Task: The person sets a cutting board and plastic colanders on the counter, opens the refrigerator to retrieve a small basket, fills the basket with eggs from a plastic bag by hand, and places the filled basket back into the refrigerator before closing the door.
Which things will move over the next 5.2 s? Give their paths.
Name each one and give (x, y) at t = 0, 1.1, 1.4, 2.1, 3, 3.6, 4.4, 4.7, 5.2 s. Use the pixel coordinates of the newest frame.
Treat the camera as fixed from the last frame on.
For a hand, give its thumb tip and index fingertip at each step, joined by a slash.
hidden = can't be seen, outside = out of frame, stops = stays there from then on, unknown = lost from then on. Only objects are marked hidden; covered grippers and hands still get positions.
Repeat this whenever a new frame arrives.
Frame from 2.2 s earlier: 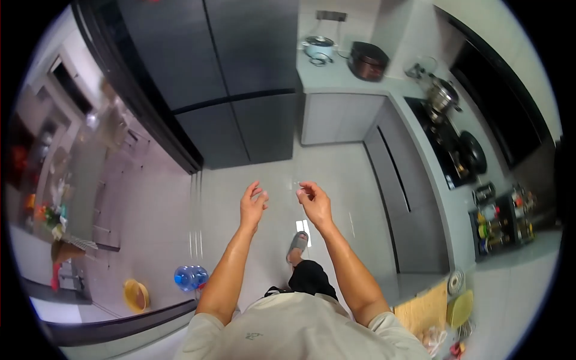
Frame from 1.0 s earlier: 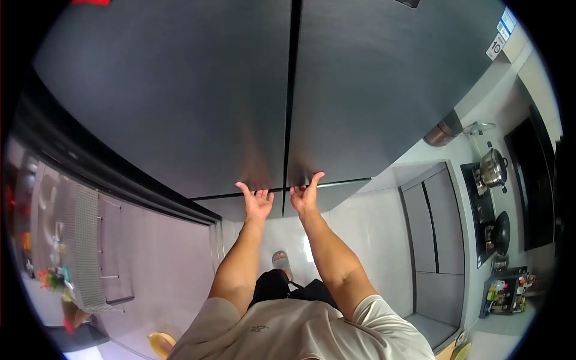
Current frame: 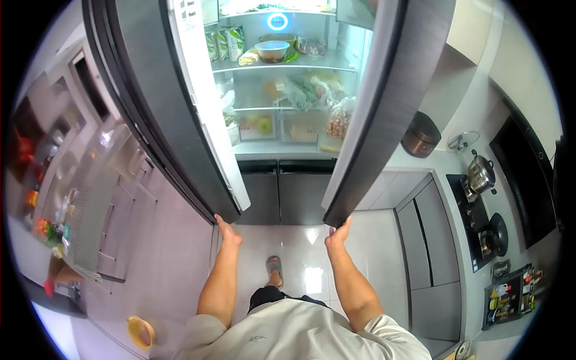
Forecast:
left refrigerator door: (176, 108) (141, 84) stops
right refrigerator door: (387, 108) (433, 87) stops
clear lidded food tub: (272, 50) (272, 50) (272, 50) (270, 52) (316, 53) (323, 52) stops
left hand: (214, 213)/(222, 219) (256, 109)/(257, 105) (256, 77)/(258, 75) (256, 52)/(257, 54) (284, 57)/(281, 47) (267, 55)/(265, 43) (262, 44)/(266, 44) (264, 43)/(264, 39) (258, 47)/(252, 44)
right hand: (350, 216)/(345, 215) (298, 124)/(300, 119) (286, 90)/(289, 83) (273, 54)/(277, 46) (322, 49)/(324, 47) (284, 51)/(283, 46) (291, 50)/(293, 44) stops

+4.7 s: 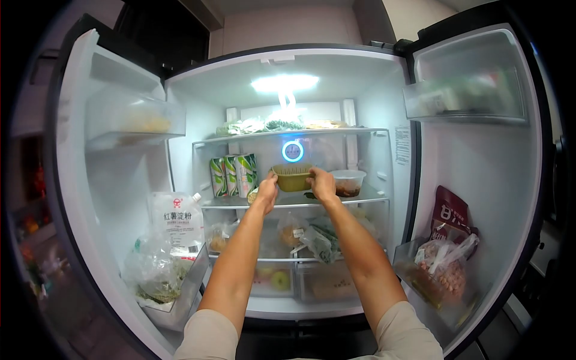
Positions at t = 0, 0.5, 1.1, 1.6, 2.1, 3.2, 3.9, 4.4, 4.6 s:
small green plastic basket: (293, 178) (289, 176) (322, 269) outside hidden hidden hidden hidden hidden
left hand: (276, 175)/(276, 170) (267, 179)/(262, 175) (292, 287)/(284, 274) unknown
right hand: (309, 179)/(311, 172) (306, 181)/(306, 173) (343, 305)/(349, 292) unknown

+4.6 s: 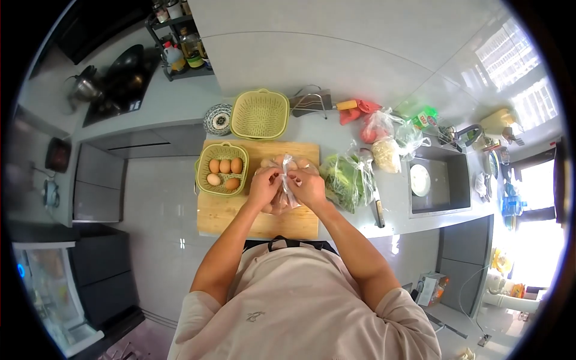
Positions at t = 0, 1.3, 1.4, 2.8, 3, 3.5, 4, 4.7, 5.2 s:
left hand: (280, 178)/(281, 171) (282, 175)/(279, 172) (281, 174)/(279, 171) (270, 173)/(261, 156) (280, 184)/(273, 160) (275, 188)/(279, 183) (262, 169)/(265, 168) (283, 193)/(288, 185) (262, 207)/(256, 186)
right hand: (289, 178)/(290, 174) (288, 176)/(289, 172) (289, 176)/(290, 173) (306, 169)/(298, 158) (295, 179)/(290, 172) (303, 155)/(304, 155) (309, 141)/(313, 126) (293, 182)/(293, 177) (314, 185)/(315, 167)

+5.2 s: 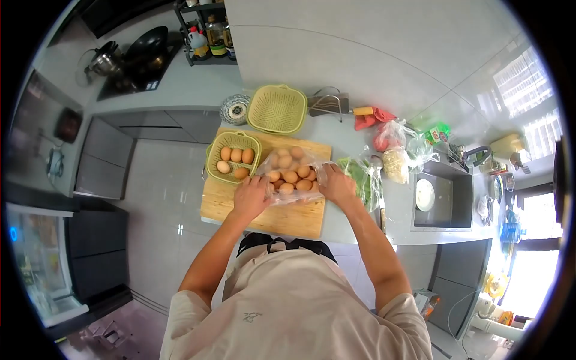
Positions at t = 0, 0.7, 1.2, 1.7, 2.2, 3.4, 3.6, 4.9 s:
left hand: (269, 199)/(266, 178) (293, 184)/(293, 175) (259, 176)/(253, 163) (229, 173)/(229, 163) (282, 184)/(287, 178) (230, 149)/(230, 140) (241, 158)/(243, 149) (227, 162)/(228, 162)
right hand: (323, 184)/(326, 167) (306, 178)/(299, 167) (286, 181)/(286, 163) (246, 168)/(244, 158) (309, 181)/(306, 175) (246, 152)/(246, 142) (258, 151)/(256, 143) (240, 168)/(242, 156)

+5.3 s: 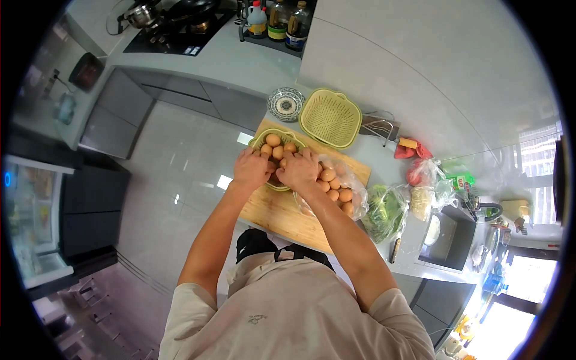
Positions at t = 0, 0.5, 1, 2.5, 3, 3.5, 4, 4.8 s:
pale cream egg: hidden (255, 162) (253, 160) (278, 104) (279, 107) stops
brown egg: hidden (284, 163) (290, 157) (288, 107) (289, 111) stops
brown egg: hidden hidden hidden (263, 157) (263, 157) (261, 157) (262, 158) (271, 104)
brown egg: hidden hidden hidden (280, 176) (280, 176) (278, 176) (281, 172) (294, 105)
left hand: (267, 170)/(264, 161) (260, 167)/(260, 163) (261, 161)/(256, 156) (281, 108)/(276, 99) (272, 112)/(275, 103) (257, 166)/(260, 154) (260, 165)/(261, 149) (272, 108)/(269, 97)
right hand: (283, 169)/(289, 160) (280, 167)/(284, 159) (290, 160)/(295, 148) (291, 105)/(293, 100) (290, 107)/(288, 98) (275, 179)/(285, 179) (273, 177)/(286, 166) (291, 109)/(298, 95)

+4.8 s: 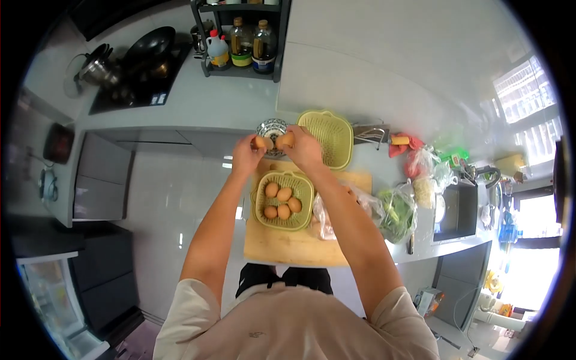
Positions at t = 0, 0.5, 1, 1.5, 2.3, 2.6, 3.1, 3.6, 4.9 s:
brown egg: (260, 142) (270, 133) stops
left hand: (263, 148)/(257, 137) (268, 136)/(267, 128) (325, 214)/(332, 208) (344, 210)/(343, 200) (274, 207)/(270, 201) (278, 209)/(276, 198) (337, 218)/(336, 210) (341, 221)/(337, 206) (336, 216)/(336, 213)
right hand: (284, 147)/(288, 129) (281, 134)/(281, 126) (359, 216)/(357, 210) (349, 225)/(348, 215) (307, 205)/(307, 195) (305, 197)/(302, 190) (353, 210)/(349, 201) (352, 214)/(352, 201) (359, 214)/(359, 211)

